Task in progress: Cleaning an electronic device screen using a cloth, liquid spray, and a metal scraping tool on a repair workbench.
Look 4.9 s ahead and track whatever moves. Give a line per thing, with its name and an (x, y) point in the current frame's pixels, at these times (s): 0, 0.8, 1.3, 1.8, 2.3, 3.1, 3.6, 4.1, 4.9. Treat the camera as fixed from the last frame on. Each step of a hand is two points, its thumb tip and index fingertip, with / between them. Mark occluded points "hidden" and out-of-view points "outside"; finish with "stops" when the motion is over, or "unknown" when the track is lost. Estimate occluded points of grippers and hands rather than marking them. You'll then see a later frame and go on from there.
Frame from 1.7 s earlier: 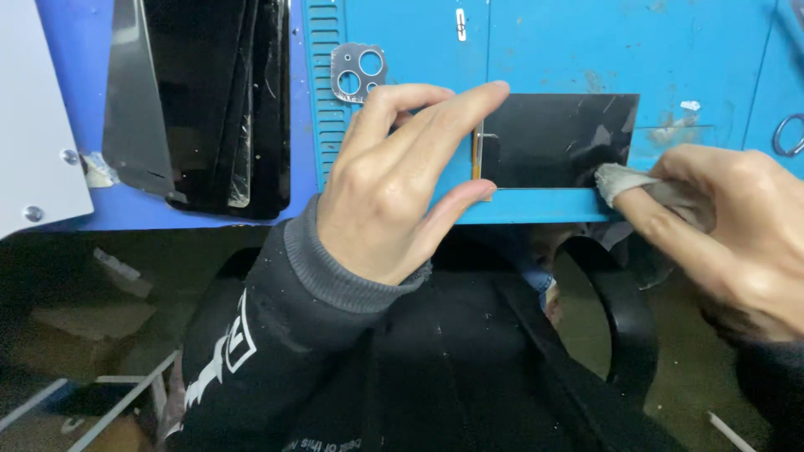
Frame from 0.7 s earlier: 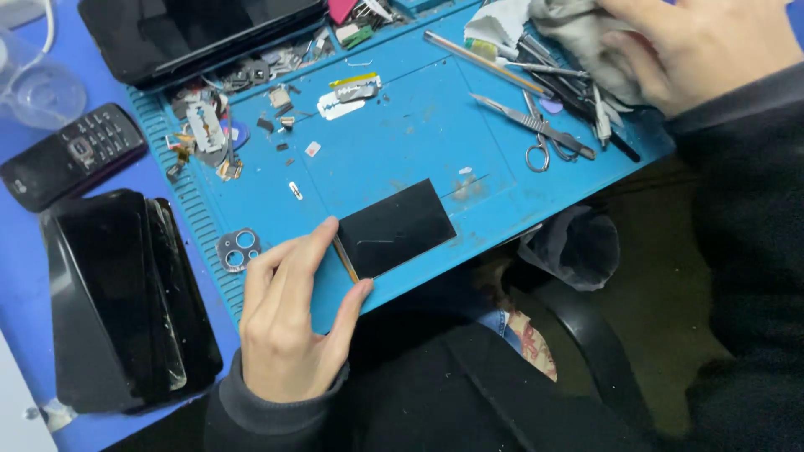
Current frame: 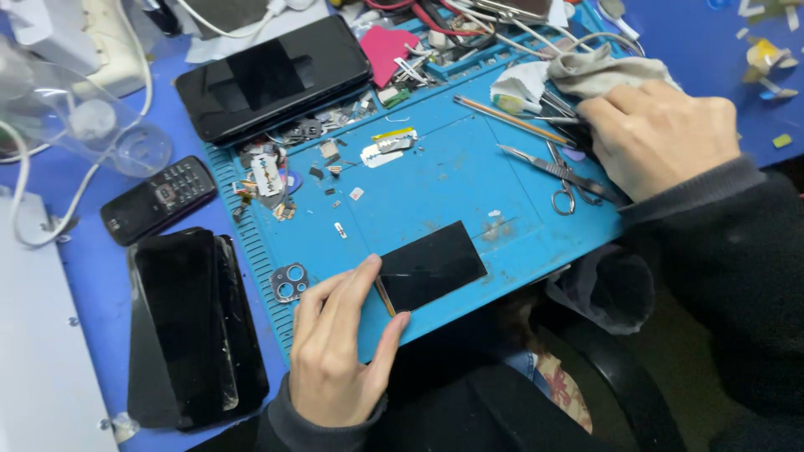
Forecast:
metal scraping tool with flat blade: hidden (608, 185) (601, 189) (591, 189) (560, 282) (558, 294) (561, 295) (561, 300) (575, 295)
left hand: (397, 319)/(370, 258) (374, 331)/(340, 283) (375, 330)/(335, 280) (389, 332)/(349, 275) (418, 361)/(372, 290) (423, 368)/(387, 298) stops
right hand: (597, 127)/(583, 107) (560, 202)/(582, 169) (522, 211)/(546, 188) (503, 212)/(520, 188) (505, 281)/(529, 280) (518, 296)/(532, 294) (520, 302)/(530, 296) (521, 306)/(532, 302) (537, 306)/(550, 305)

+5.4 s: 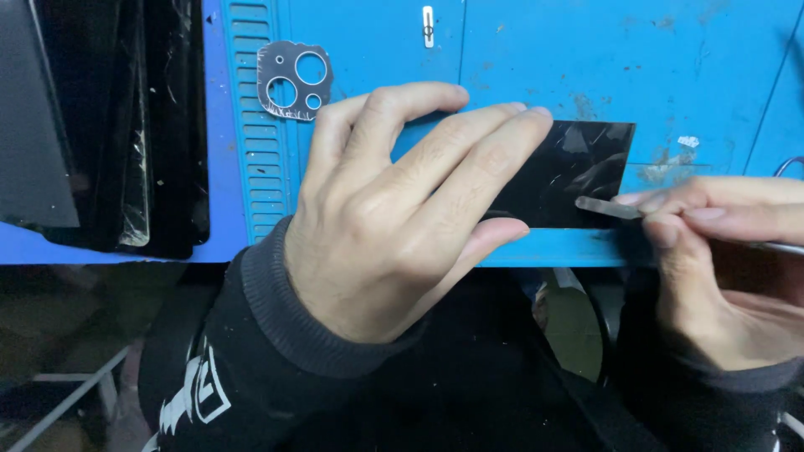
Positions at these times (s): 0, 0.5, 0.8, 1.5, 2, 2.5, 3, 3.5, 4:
metal scraping tool with flat blade: (760, 244) (761, 244) (758, 245) (753, 242) (769, 250) (760, 258) (751, 259) (761, 259) (760, 258)
left hand: (509, 240)/(529, 117) (510, 239)/(532, 116) (509, 243)/(527, 116) (508, 242)/(527, 119) (497, 249)/(529, 124) (484, 238)/(526, 132) (481, 228)/(532, 120) stops
right hand: (669, 221)/(698, 226) (664, 226)/(689, 239) (665, 215)/(694, 230) (660, 211)/(700, 219) (665, 226)/(705, 236) (651, 226)/(697, 243) (642, 229)/(688, 241) (653, 232)/(693, 245) (658, 231)/(699, 247)

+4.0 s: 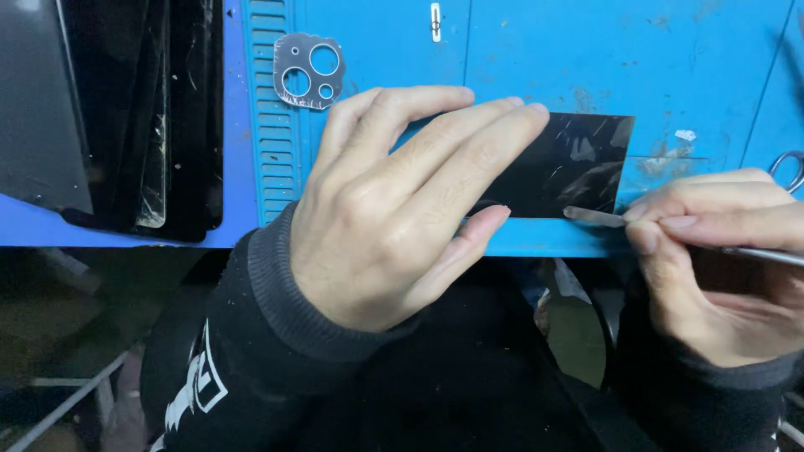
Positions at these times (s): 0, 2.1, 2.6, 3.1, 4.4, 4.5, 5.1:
metal scraping tool with flat blade: (751, 251) (751, 248) (754, 235) (752, 232) (738, 208) stops
left hand: (489, 217)/(533, 110) (491, 225)/(523, 114) stops
right hand: (655, 226)/(694, 241) (627, 214)/(672, 230) (648, 211)/(689, 229) (649, 210)/(684, 231) (633, 191)/(686, 189) (642, 209)/(684, 217) (639, 203)/(684, 215)

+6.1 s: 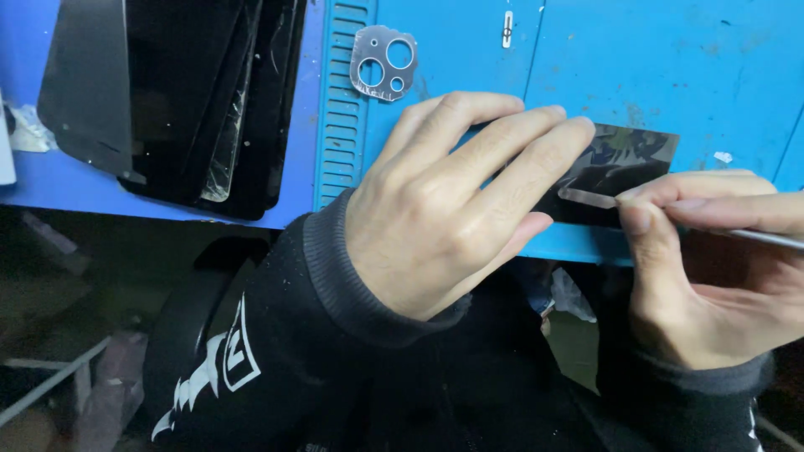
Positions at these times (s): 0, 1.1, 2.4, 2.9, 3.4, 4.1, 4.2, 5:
metal scraping tool with flat blade: (741, 232) (735, 252) (747, 249) (734, 247) (734, 244) (722, 254) (707, 256) (733, 263)
left hand: (534, 233)/(587, 126) (512, 231)/(590, 121) (512, 225)/(582, 116) (509, 222)/(582, 116) (499, 207)/(578, 115) (489, 189)/(557, 124) (490, 191)/(560, 124) (493, 204)/(566, 125)
right hand: (647, 211)/(688, 228) (637, 221)/(678, 229) (731, 143)/(770, 151) (658, 134)/(685, 138) (653, 213)/(695, 225) (616, 230)/(657, 238) (613, 227)/(654, 236) (621, 234)/(667, 242)

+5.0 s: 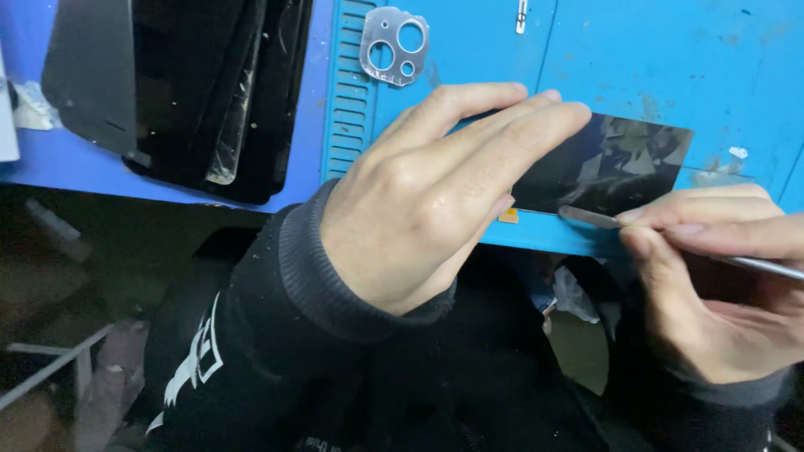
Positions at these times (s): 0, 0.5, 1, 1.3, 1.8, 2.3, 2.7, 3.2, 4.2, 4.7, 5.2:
metal scraping tool with flat blade: (744, 261) (765, 268) (752, 270) (763, 270) (755, 243) (733, 234) (711, 240) (713, 240) (753, 160) (726, 166) (727, 167)
left hand: (493, 195)/(570, 109) (492, 190)/(572, 109) (495, 189)/(575, 111) (499, 190)/(571, 113) (491, 194)/(571, 106) (492, 175)/(566, 100) (490, 174)/(560, 100) (489, 180)/(559, 100) (510, 209)/(546, 34) (504, 178)/(528, 42) (499, 186)/(523, 48)
right hand: (626, 230)/(674, 238) (651, 236)/(694, 254) (658, 243)/(700, 260) (654, 239)/(695, 258) (651, 217)/(696, 234) (643, 213)/(684, 228) (627, 212)/(669, 226) (608, 222)/(644, 228) (649, 156)/(689, 160) (647, 163)/(680, 164) (643, 164)/(678, 167)

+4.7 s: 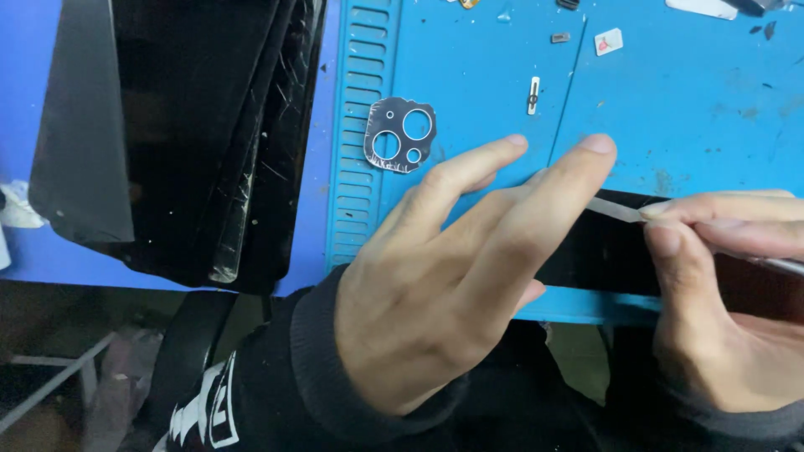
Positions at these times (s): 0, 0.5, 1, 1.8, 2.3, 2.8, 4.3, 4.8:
metal scraping tool with flat blade: (760, 259) (762, 261) (759, 276) (761, 273) (762, 278) (759, 278) (786, 250) outside
left hand: (522, 273)/(561, 173) (517, 282)/(556, 180) (519, 285)/(566, 187) (511, 303)/(563, 191) (512, 299)/(559, 185) (516, 312)/(575, 189) (525, 303)/(577, 178) (531, 302)/(570, 180)
right hand: (672, 240)/(709, 249) (667, 241)/(706, 252) (665, 251)/(707, 263) (658, 247)/(708, 262) (655, 249)/(697, 261) (655, 248)/(702, 268) (699, 244)/(734, 259) (705, 253)/(745, 264)

